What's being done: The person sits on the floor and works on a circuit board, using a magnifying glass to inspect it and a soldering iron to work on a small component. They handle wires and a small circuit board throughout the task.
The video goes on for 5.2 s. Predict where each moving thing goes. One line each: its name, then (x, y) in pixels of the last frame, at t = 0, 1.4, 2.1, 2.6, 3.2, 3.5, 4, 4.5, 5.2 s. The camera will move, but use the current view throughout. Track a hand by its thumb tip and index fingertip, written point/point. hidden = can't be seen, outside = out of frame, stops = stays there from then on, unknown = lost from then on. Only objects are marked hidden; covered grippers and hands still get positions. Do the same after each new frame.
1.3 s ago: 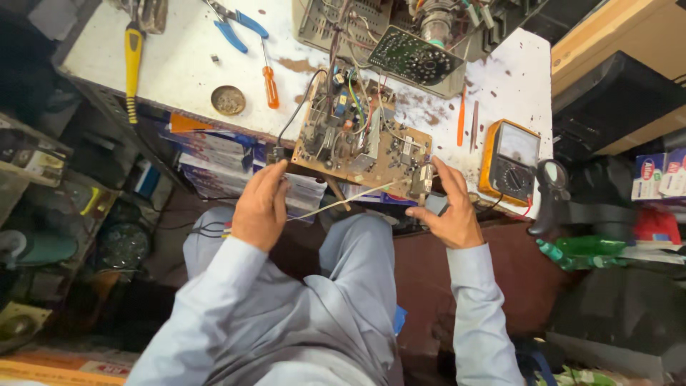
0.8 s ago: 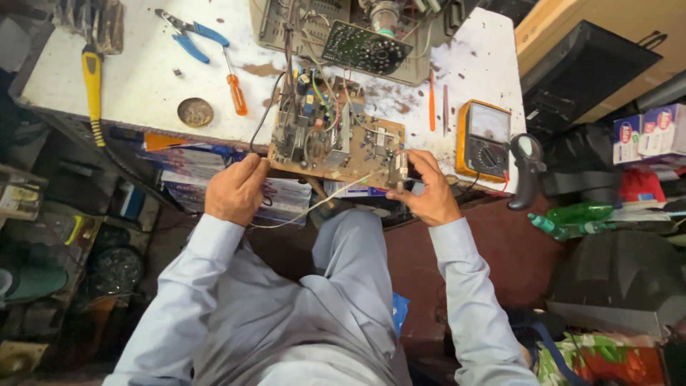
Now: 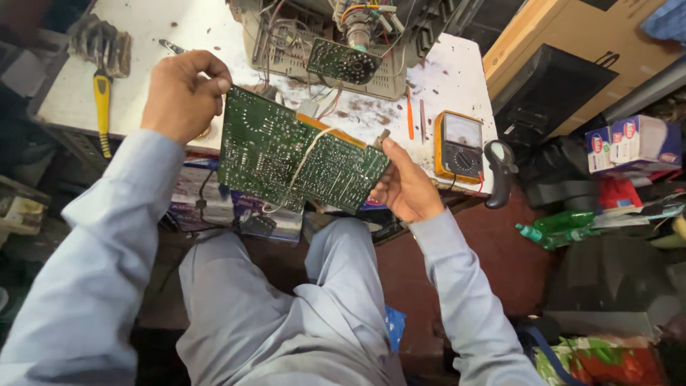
large green and brown circuit board: (298, 157) (299, 151) (303, 151) (300, 149) (268, 147) (280, 147) (296, 145) stops
black magnifying glass: (499, 170) (499, 170) (499, 170) (499, 170) (490, 155) (480, 173) (527, 197) (376, 179) (383, 178)
left hand: (223, 85)/(228, 85) (234, 77)/(237, 77) (241, 79)/(236, 79) (309, 200)/(310, 197) (502, 195)/(503, 171) (499, 186)/(498, 157) (521, 225)/(499, 191) (396, 196)/(374, 192) (402, 191)/(385, 186)
right hand: (392, 144)/(375, 156) (392, 128)/(360, 164) (392, 129)/(365, 161) (387, 125)/(361, 160) (379, 131)/(365, 160) (397, 127)/(382, 155) (386, 126)/(368, 151) (396, 126)/(377, 142) (395, 125)/(374, 139)

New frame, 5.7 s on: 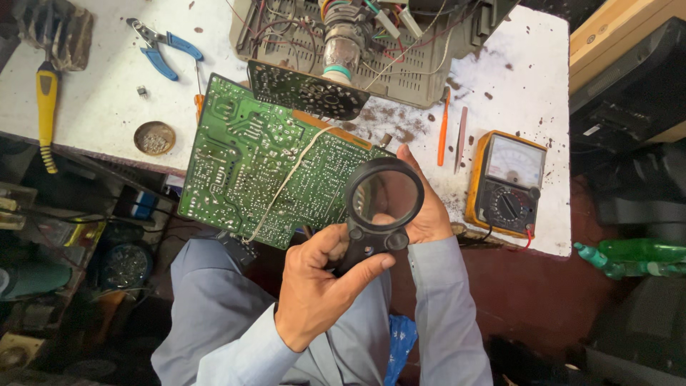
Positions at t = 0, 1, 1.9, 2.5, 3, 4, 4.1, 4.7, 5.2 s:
large green and brown circuit board: (274, 164) (275, 163) (274, 164) (277, 164) (275, 164) (274, 162) (275, 162) (274, 162) (256, 165)
black magnifying glass: (378, 219) (379, 226) (380, 225) (380, 221) (381, 222) (378, 226) (378, 226) (377, 226) (520, 222)
left hand: (387, 261)/(373, 238) (387, 268)/(373, 246) (388, 268)/(366, 256) (388, 264)/(370, 250) (388, 266)/(377, 240) (386, 269)/(372, 246) (385, 269)/(371, 247) (384, 270)/(372, 249) (508, 274)/(484, 243)
right hand: (410, 148)/(371, 167) (412, 149)/(384, 174) (412, 149)/(380, 170) (410, 149)/(375, 169) (410, 150)/(379, 168) (412, 150)/(377, 169) (413, 150)/(378, 168) (411, 149)/(375, 172) (404, 151)/(379, 193)

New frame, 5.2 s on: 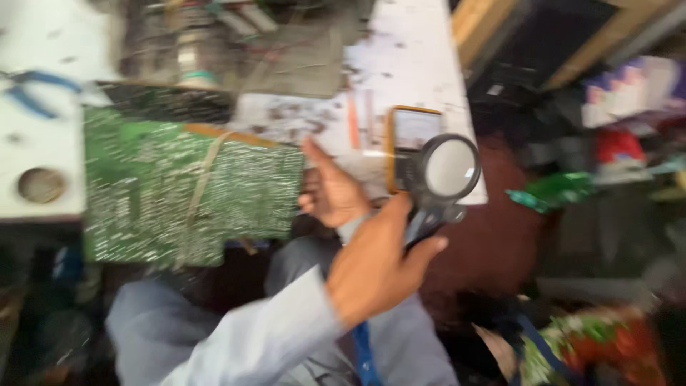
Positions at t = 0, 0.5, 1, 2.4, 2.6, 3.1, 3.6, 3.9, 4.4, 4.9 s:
large green and brown circuit board: (188, 191) (214, 182) (234, 176) (238, 232) (245, 215) (250, 190) (252, 191) (248, 191) (250, 192) (249, 196)
black magnifying glass: (437, 191) (474, 159) (471, 166) stops
thin white wire: (200, 191) (200, 191) (200, 191) (200, 191) (200, 191) (200, 191) (281, 265) (290, 264) (290, 267) (289, 275)
left hand: (439, 240)/(414, 217) (507, 200)/(466, 173) (389, 243)/(375, 244) (102, 275)/(87, 256) (140, 260)/(126, 245) (203, 249)/(177, 233) (291, 265)/(288, 261) (294, 264)/(301, 267) (295, 261)/(302, 266) (296, 262)/(297, 261)
right hand: (333, 148)/(320, 193) (370, 132)/(342, 165) (341, 136)/(318, 168) (347, 287)/(346, 222) (331, 274)/(337, 217) (318, 249)/(331, 206) (315, 252)/(327, 212) (314, 253)/(323, 213) (312, 253)/(325, 215) (329, 262)/(342, 245)

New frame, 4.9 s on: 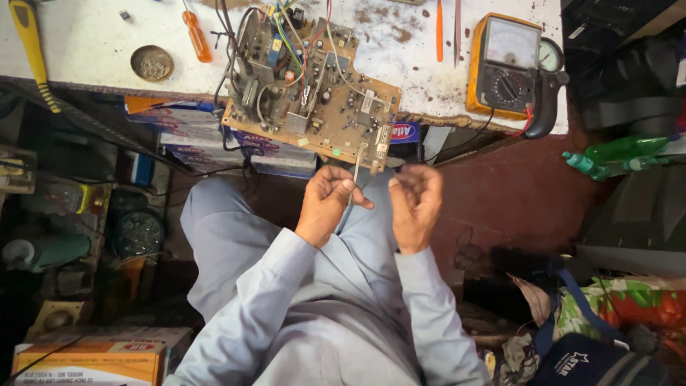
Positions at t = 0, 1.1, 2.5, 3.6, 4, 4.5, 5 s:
small black AV socket board: hidden hidden hidden hidden (307, 223) (315, 213) (281, 211)
thin white wire: (354, 184) (345, 197) (344, 202) (352, 212) (363, 202) (355, 199) (381, 211)
left hand: (351, 181)/(352, 180) (340, 197)/(337, 190) (338, 198)/(337, 190) (319, 229)/(329, 206) (294, 230)/(289, 208) (298, 217)/(296, 199) (278, 230)/(258, 196)
right hand: (389, 180)/(403, 164) (380, 180)/(356, 182) (357, 202)/(340, 202) (335, 230)/(327, 225) (340, 212)/(331, 206) (351, 201)/(337, 195) (394, 206)/(383, 199)

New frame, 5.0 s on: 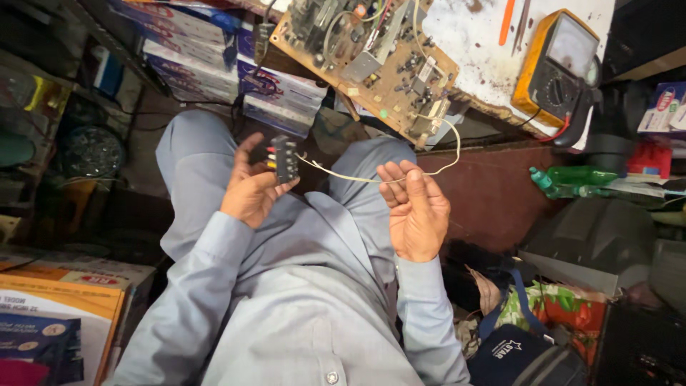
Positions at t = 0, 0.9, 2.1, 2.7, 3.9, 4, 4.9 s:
small black AV socket board: (285, 160) (238, 183) (211, 242) (223, 258) hidden hidden hidden
thin white wire: (399, 179) (373, 176) (330, 172) (316, 158) (319, 144) (317, 147) (306, 147)
black AV cable with plugs: (238, 139) (214, 143) (161, 181) (186, 189) (229, 180) stops
left hand: (279, 179)/(263, 138) (247, 198)/(239, 166) (227, 235)/(217, 226) (234, 253)/(236, 236) (272, 224)/(287, 205) (276, 221)/(289, 211) (276, 216)/(273, 217)
right hand: (416, 176)/(405, 167) (393, 174)/(380, 163) (350, 167)/(345, 156) (336, 155)/(328, 146) (329, 145)/(318, 138) (330, 145)/(318, 138) (300, 192)/(291, 188)

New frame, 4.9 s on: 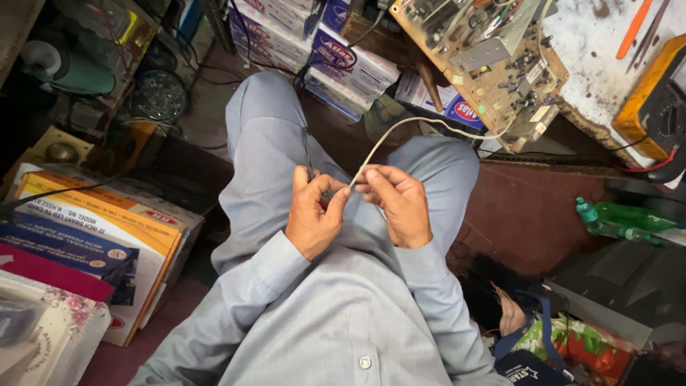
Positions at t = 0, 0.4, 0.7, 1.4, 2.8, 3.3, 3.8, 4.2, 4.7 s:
small black AV socket board: hidden hidden (337, 210) (344, 206) (341, 194) (349, 167) stops
left hand: (346, 191)/(342, 191) (339, 187)/(337, 192) (333, 184)/(339, 187) (347, 195)/(345, 197) (333, 182)/(335, 169) (344, 192)/(349, 182) (355, 208)/(360, 208) (355, 199)/(358, 199) (358, 195)/(360, 198)
right hand: (374, 172)/(363, 167) (363, 175)/(356, 178) (369, 172)/(362, 176) (373, 170)/(363, 172) (377, 184)/(370, 187) (368, 190)/(361, 192) (372, 197)/(364, 204) (373, 201)/(368, 203) (366, 211)/(369, 212)

